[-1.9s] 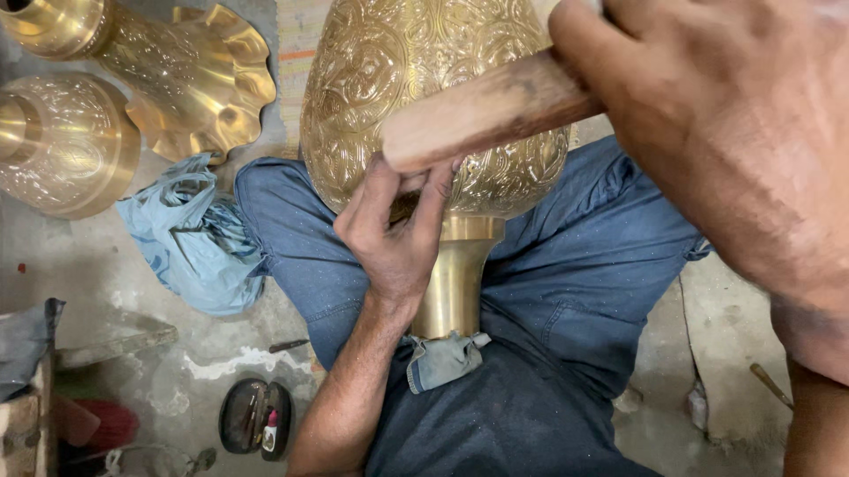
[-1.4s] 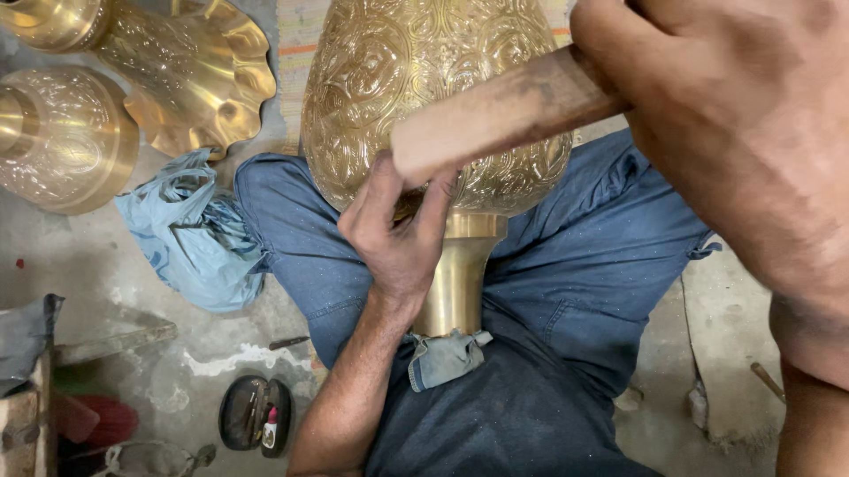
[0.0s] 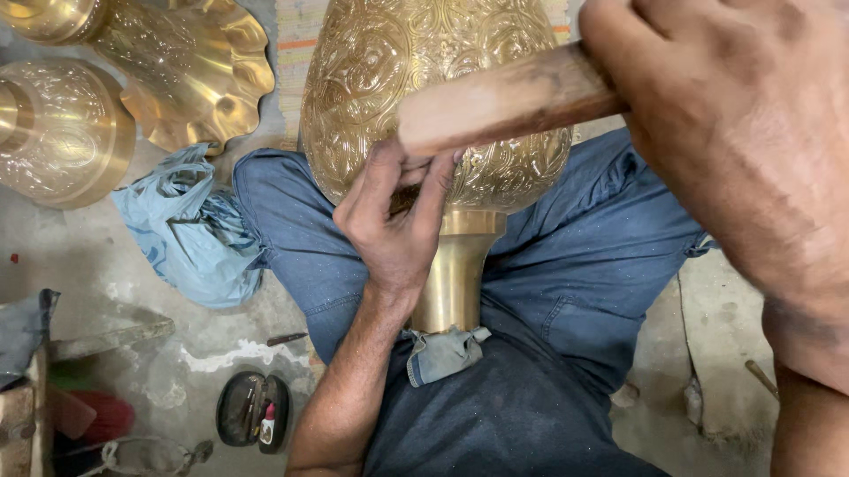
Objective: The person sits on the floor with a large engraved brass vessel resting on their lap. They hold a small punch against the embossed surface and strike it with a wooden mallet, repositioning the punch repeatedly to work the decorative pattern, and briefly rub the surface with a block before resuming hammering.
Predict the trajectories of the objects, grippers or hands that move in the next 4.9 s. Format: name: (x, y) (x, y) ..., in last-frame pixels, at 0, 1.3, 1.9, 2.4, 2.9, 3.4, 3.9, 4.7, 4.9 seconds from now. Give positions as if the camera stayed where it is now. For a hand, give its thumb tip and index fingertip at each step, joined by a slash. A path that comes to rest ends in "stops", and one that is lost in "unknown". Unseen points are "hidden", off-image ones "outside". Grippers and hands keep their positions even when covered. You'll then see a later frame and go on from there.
large engraved brass vessel: (435, 73) (437, 105) (433, 73) (435, 73) (435, 69) (432, 49) (434, 118) (432, 72) (430, 78)
wooden mallet stick: (511, 101) (522, 47) (511, 104) (508, 104) (506, 99) (504, 93) (507, 61) (497, 106) (504, 110)
right hand: (630, 75)/(623, 48) (617, 85)/(628, 53) (600, 76)/(608, 44) (635, 64)/(630, 50) (629, 88)/(635, 54) (612, 94)/(617, 61) (607, 101)/(625, 57) (624, 110)/(625, 62) (629, 94)/(629, 67)

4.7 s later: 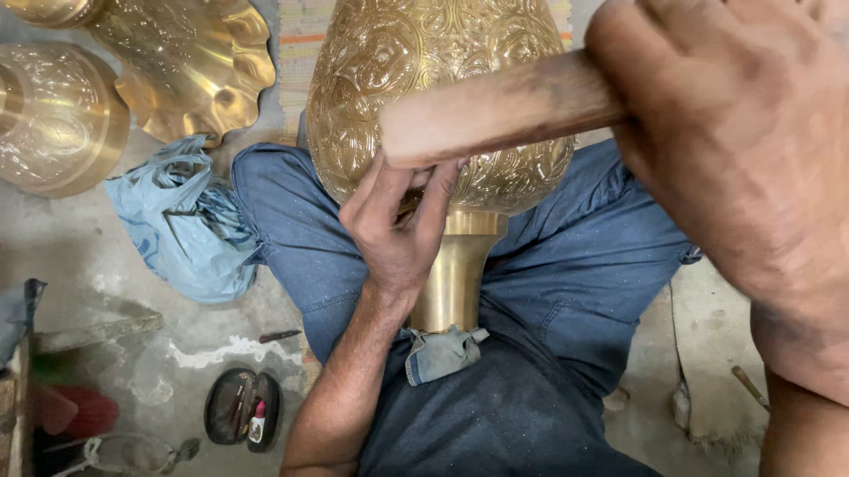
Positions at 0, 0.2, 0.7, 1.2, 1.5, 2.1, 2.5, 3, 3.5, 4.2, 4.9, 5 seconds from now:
large engraved brass vessel: (439, 73) (437, 78) (438, 73) (439, 42) (437, 61) (440, 79) (438, 82) (438, 82) (438, 78) (433, 96) (434, 96) (432, 104)
wooden mallet stick: (504, 109) (511, 112) (502, 112) (515, 89) (503, 103) (508, 118) (508, 118) (514, 119) (518, 113) (496, 62) (496, 67) (493, 75)
small metal punch: hidden hidden hidden hidden hidden hidden hidden hidden hidden (365, 185) (435, 168) (431, 171)
left hand: (449, 161)/(429, 136) (450, 160)/(435, 144) (448, 159)/(434, 139) (451, 162)/(431, 138) (448, 167)/(425, 142) (452, 162)/(430, 142) (451, 160)/(430, 143) (450, 166)/(428, 149) (432, 167)/(407, 151) (373, 189)/(345, 169) (454, 172)/(428, 153) (452, 178)/(426, 159)
right hand: (628, 117)/(632, 71) (634, 102)/(636, 76) (611, 113)/(618, 70) (618, 113)/(624, 73) (613, 117)/(629, 69) (624, 114)/(627, 79) (638, 115)/(638, 82) (637, 107)/(633, 84) (638, 113)/(634, 78) (475, 175)/(554, 60) (496, 158)/(541, 55) (499, 150)/(547, 54)

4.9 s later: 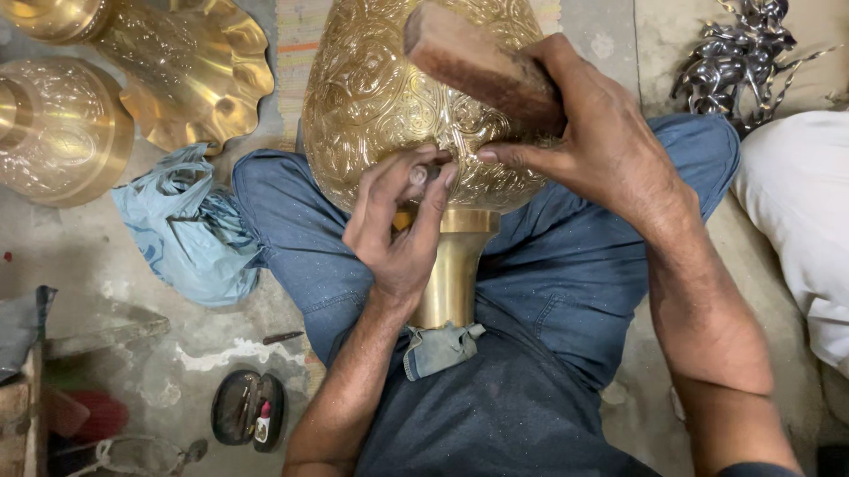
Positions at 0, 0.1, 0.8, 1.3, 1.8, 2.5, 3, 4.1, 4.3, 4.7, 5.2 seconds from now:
wooden mallet stick: (484, 69) (481, 77) (468, 158) (486, 139) (480, 153) (478, 148) (470, 154) (484, 144) (475, 144) (477, 169) (488, 140)
left hand: (446, 172)/(420, 154) (445, 178)/(418, 160) (437, 187)/(412, 183) (432, 185)/(405, 174) (434, 182)/(405, 175) (438, 181)/(411, 168) (435, 186)/(414, 178) (432, 189)/(412, 187) stops
right hand: (488, 158)/(528, 57) (489, 149)/(533, 56) (559, 111)/(534, 55) (597, 95)/(593, 54) (587, 100)/(594, 77) (602, 97)/(604, 86) (603, 114)/(611, 101) (589, 121)/(593, 81) (579, 130)/(586, 83) (588, 119)/(591, 89) (571, 121)/(578, 79)

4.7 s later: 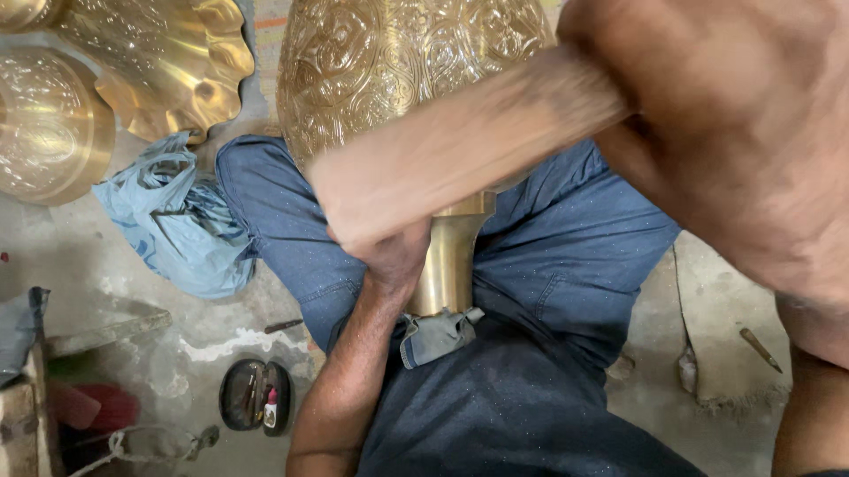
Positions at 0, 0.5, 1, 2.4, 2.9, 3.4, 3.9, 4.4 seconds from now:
wooden mallet stick: (467, 148) (476, 116) (460, 130) (460, 148) (478, 138) (497, 103) (585, 168) hidden
small metal punch: hidden hidden hidden hidden hidden hidden (293, 170) (255, 150)
left hand: (423, 174)/(408, 173) (427, 171)/(406, 166) (421, 167)/(401, 153) (420, 169)/(405, 163) (427, 172)/(405, 161) (424, 167)/(401, 149) (312, 171)/(282, 157) (259, 149)/(248, 141)
right hand: (587, 86)/(589, 52) (568, 90)/(574, 41) (582, 81)/(587, 41) (620, 89)/(600, 48) (579, 94)/(591, 51) (613, 93)/(613, 59) (605, 201)/(620, 167) (471, 268)/(426, 289)

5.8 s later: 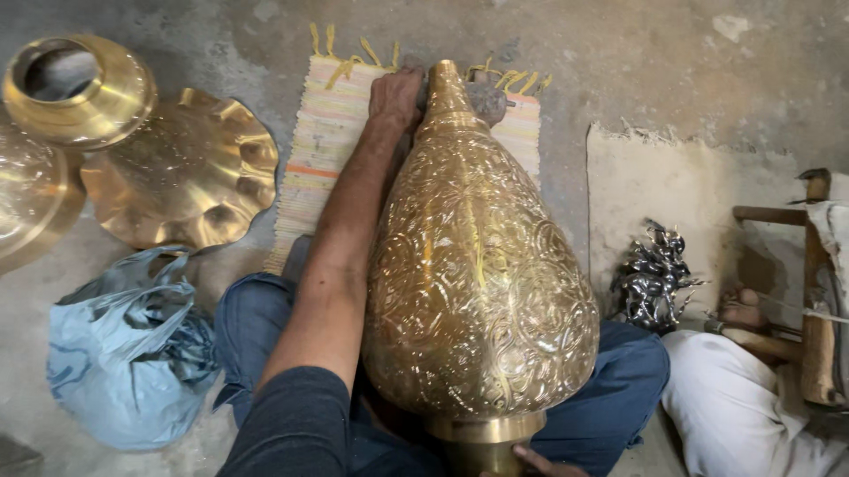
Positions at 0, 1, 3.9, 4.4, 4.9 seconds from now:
large engraved brass vessel: (480, 278) (487, 236) hidden (438, 253) (463, 220)
pinkish-grey stone block: (483, 101) (324, 238) (402, 88) (365, 56) (312, 233)
left hand: (425, 110)/(431, 60) (324, 263)/(284, 237) (404, 47)/(362, 55) (360, 44)/(318, 24) (315, 163)/(313, 167)
right hand: (503, 458)/(477, 458) (529, 389)/(521, 378) unknown

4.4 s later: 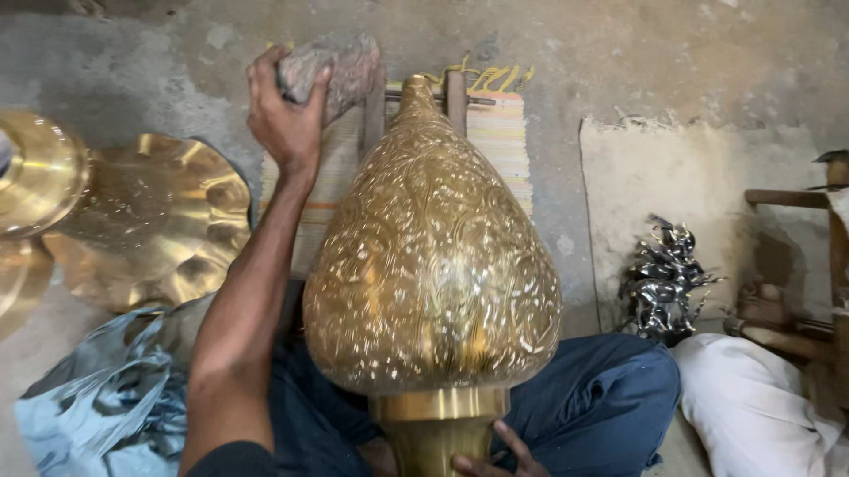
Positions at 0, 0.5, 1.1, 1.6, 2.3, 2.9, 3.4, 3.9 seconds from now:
large engraved brass vessel: (432, 272) (445, 245) (456, 230) (474, 208) (485, 184) (484, 185) (454, 196) (463, 207)
pinkish-grey stone block: (332, 74) (299, 265) (332, 254) (304, 245) (401, 273) (401, 263) (359, 271) (364, 279)
left hand: (325, 62)/(277, 46) (293, 193)/(293, 196) (364, 304)/(299, 243) (308, 269)/(275, 242) (384, 309)/(389, 247) (409, 282)/(392, 217) (392, 279)/(351, 224) (353, 306)/(339, 233)
right hand: outside/(450, 472) (482, 417)/(473, 408) (511, 379)/(496, 373) (543, 347)/(554, 315) (648, 290)/(617, 230) (625, 300)/(608, 252) (508, 345)/(519, 275) (521, 365)/(532, 310)

